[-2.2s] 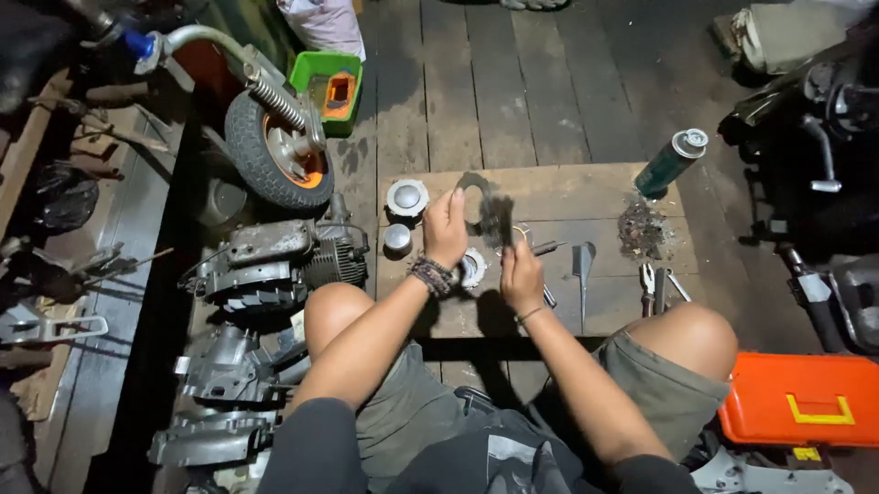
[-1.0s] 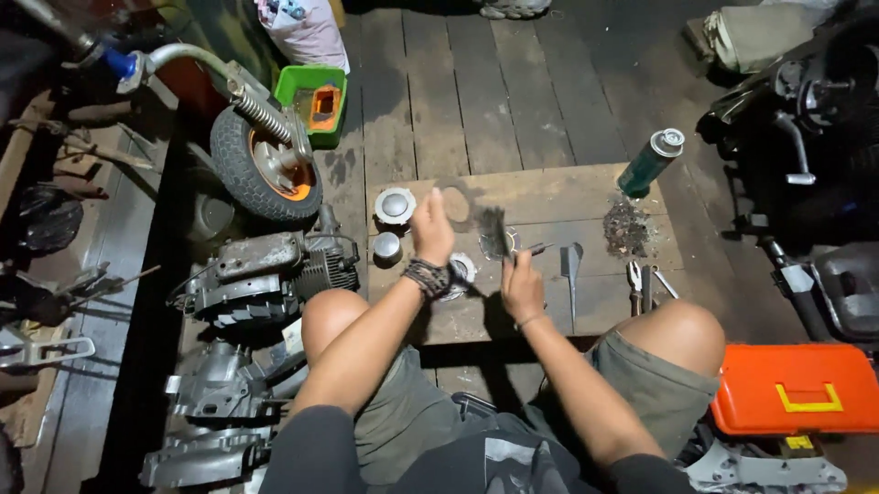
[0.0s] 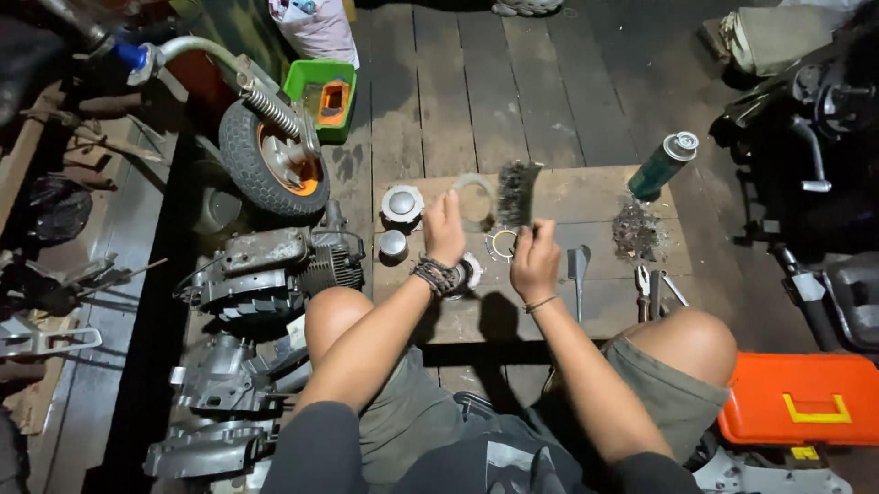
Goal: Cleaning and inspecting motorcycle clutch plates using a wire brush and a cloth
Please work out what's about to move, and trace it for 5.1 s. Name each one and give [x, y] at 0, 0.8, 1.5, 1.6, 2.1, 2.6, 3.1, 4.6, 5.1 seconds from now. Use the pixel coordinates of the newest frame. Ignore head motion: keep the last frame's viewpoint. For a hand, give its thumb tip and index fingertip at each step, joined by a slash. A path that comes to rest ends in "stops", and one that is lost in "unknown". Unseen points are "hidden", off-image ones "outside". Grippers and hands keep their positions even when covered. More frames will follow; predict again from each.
metal ring clutch plate: [474, 203] [449, 203] [443, 187] [451, 190] [450, 194] [443, 188] [450, 201] [451, 200] [447, 190]
wire brush: [521, 203] [495, 248] [514, 245] [521, 222] [515, 243] [497, 254] [492, 241] [521, 204] [519, 242]
left hand: [451, 192]/[464, 204] [426, 193]/[441, 207] [412, 183]/[434, 200] [426, 185]/[440, 198] [423, 187]/[439, 208] [414, 185]/[431, 203] [436, 191]/[446, 212] [428, 189]/[442, 207] [418, 179]/[435, 200]
right hand: [527, 228]/[526, 228] [507, 269]/[513, 271] [524, 270]/[527, 277] [528, 246]/[527, 247] [525, 268]/[529, 274] [511, 278]/[518, 282] [499, 264]/[505, 264] [528, 231]/[529, 236] [530, 267]/[534, 277]

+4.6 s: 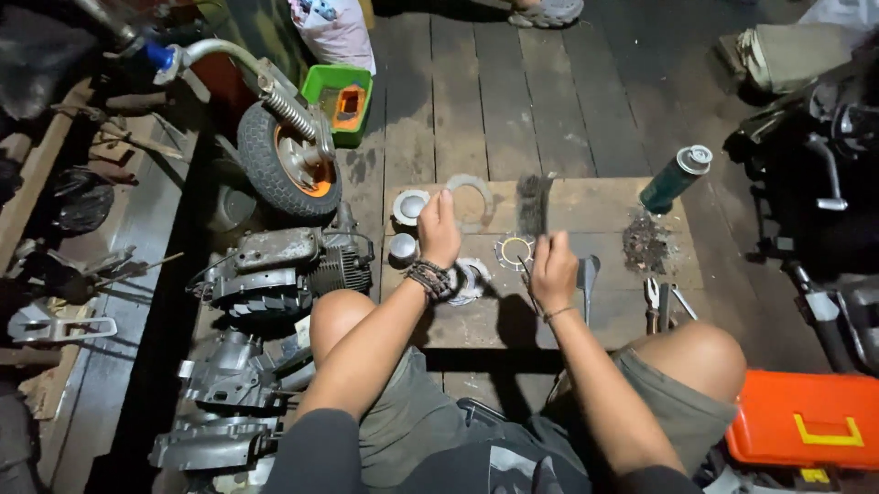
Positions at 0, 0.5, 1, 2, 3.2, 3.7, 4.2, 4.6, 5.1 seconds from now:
wire brush: [536, 211] [532, 250] [500, 245] [517, 211] [514, 216] [528, 215] [531, 231] [506, 261] [501, 244]
left hand: [444, 193]/[457, 211] [436, 182]/[451, 204] [423, 184]/[441, 202] [456, 192]/[469, 209] [448, 191]/[458, 206] [448, 192]/[459, 211] [438, 194]/[455, 210] [434, 188]/[446, 211] [456, 201]/[468, 216]
right hand: [542, 238]/[542, 244] [542, 275]/[545, 285] [515, 272]/[519, 277] [524, 235]/[521, 238] [524, 240]/[524, 245] [537, 241]/[536, 248] [535, 258]/[534, 264] [520, 285]/[526, 291] [507, 266]/[509, 273]

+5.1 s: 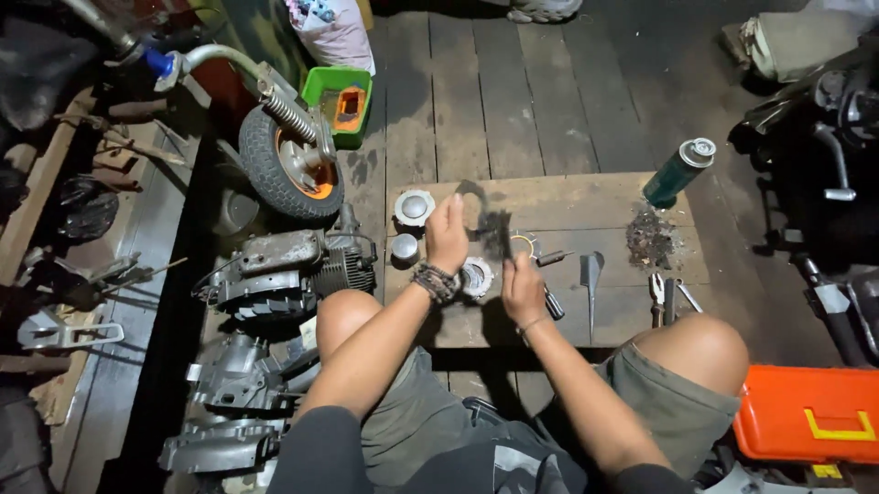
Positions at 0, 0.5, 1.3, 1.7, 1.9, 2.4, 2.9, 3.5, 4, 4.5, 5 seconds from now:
metal ring clutch plate: [468, 210] [474, 204] [470, 201] [478, 210] [468, 201] [466, 214] [479, 212] [483, 210] [459, 195] [455, 184] [448, 190]
wire brush: [501, 240] [513, 208] [505, 257] [524, 213] [509, 262] [505, 245] [510, 217] [511, 215] [539, 200] [529, 226] [495, 260]
left hand: [455, 197]/[468, 212] [453, 194]/[466, 212] [438, 192]/[454, 214] [455, 196]/[466, 220] [438, 191]/[451, 215] [447, 200]/[464, 217] [462, 200]/[476, 213] [463, 200]/[478, 218] [434, 186]/[447, 205] [423, 174]/[440, 200] [412, 181]/[431, 200]
right hand: [508, 263]/[510, 269] [521, 236]/[519, 241] [519, 280]/[524, 290] [529, 240]/[525, 246] [521, 282]/[527, 291] [511, 270]/[513, 277] [520, 242]/[514, 250] [519, 240]/[519, 247] [542, 228]/[536, 235] [536, 251]/[539, 262] [507, 282]/[516, 293]

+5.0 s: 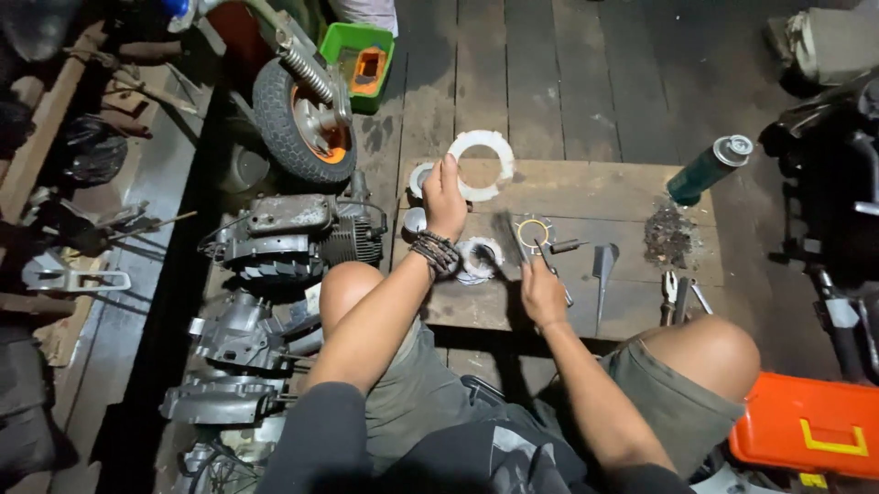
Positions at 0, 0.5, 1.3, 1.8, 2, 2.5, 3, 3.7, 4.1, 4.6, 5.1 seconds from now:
metal ring clutch plate: [479, 165] [495, 180] [490, 169] [491, 177] [489, 169] [494, 173] [498, 185] [496, 176] [508, 194] [499, 188] [495, 178]
wire brush: [515, 243] [526, 194] [546, 236] [535, 212] [556, 221] [542, 211] [542, 213] [527, 233] [533, 206] [555, 194] [560, 193]
left hand: [443, 151]/[460, 174] [476, 162]/[485, 189] [460, 157]/[475, 183] [471, 164]/[480, 189] [464, 156]/[477, 181] [464, 165]/[478, 181] [479, 171]/[490, 191] [465, 163]/[481, 179] [487, 181]/[497, 198] [478, 174]/[485, 194] [473, 163]/[482, 185]
right hand: [525, 266]/[532, 278] [532, 220]/[530, 231] [552, 259]/[550, 270] [542, 237]/[537, 246] [556, 249]/[553, 262] [556, 236]/[564, 248] [550, 239]/[548, 247] [541, 258]/[544, 263] [543, 233]/[543, 237] [558, 223]/[551, 231] [562, 224]/[553, 236]

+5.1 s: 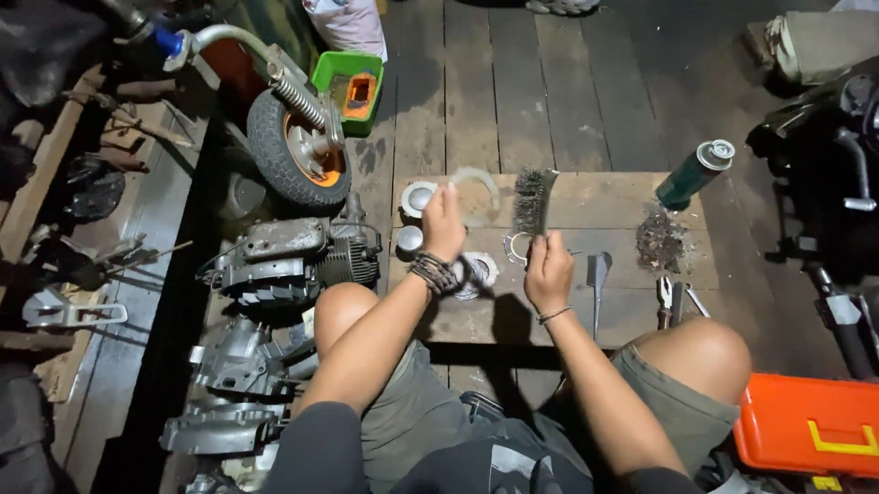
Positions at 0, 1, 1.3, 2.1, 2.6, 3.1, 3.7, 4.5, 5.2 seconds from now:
wire brush: [536, 207] [532, 229] [510, 235] [524, 244] [503, 248] [503, 237] [509, 242] [525, 239] [535, 223]
right hand: [541, 236]/[534, 248] [538, 257]/[539, 270] [513, 257]/[511, 266] [532, 269]/[535, 280] [517, 275]/[522, 285] [509, 260]/[512, 269] [516, 268]/[519, 275] [531, 266]/[531, 279] [536, 254]/[531, 265]

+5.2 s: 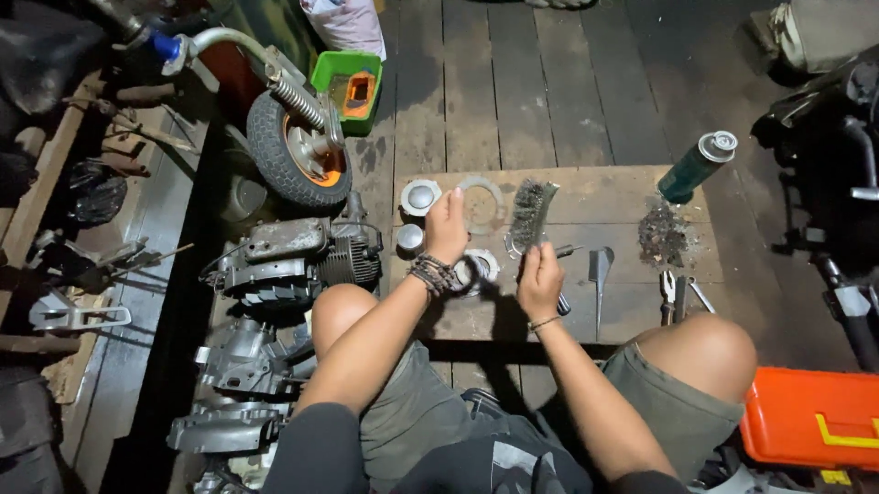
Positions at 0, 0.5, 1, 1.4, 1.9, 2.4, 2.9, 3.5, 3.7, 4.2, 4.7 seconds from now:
metal ring clutch plate: [478, 204] [469, 195] [463, 198] [467, 196] [469, 205] [491, 217] [481, 213] [485, 217] [478, 215] [487, 212] [478, 212]
wire brush: [533, 218] [535, 222] [526, 237] [511, 250] [510, 244] [513, 231] [532, 230] [535, 220] [517, 243] [506, 235] [509, 238]
left hand: [456, 191]/[465, 211] [445, 184]/[459, 203] [434, 187]/[451, 203] [437, 188]/[453, 198] [457, 191]/[467, 201] [477, 201]/[484, 230] [460, 198]/[471, 213] [467, 202]/[477, 215] [458, 201]/[472, 222] [469, 198]/[482, 210] [454, 200]/[465, 223]
right hand: [534, 249]/[529, 261] [537, 250]/[532, 262] [532, 265]/[528, 274] [522, 274]/[527, 287] [515, 270]/[516, 277] [512, 253]/[510, 256] [533, 258]/[528, 271] [539, 245]/[529, 258] [522, 265]/[521, 271] [511, 256]/[510, 266] [518, 260]/[514, 271]

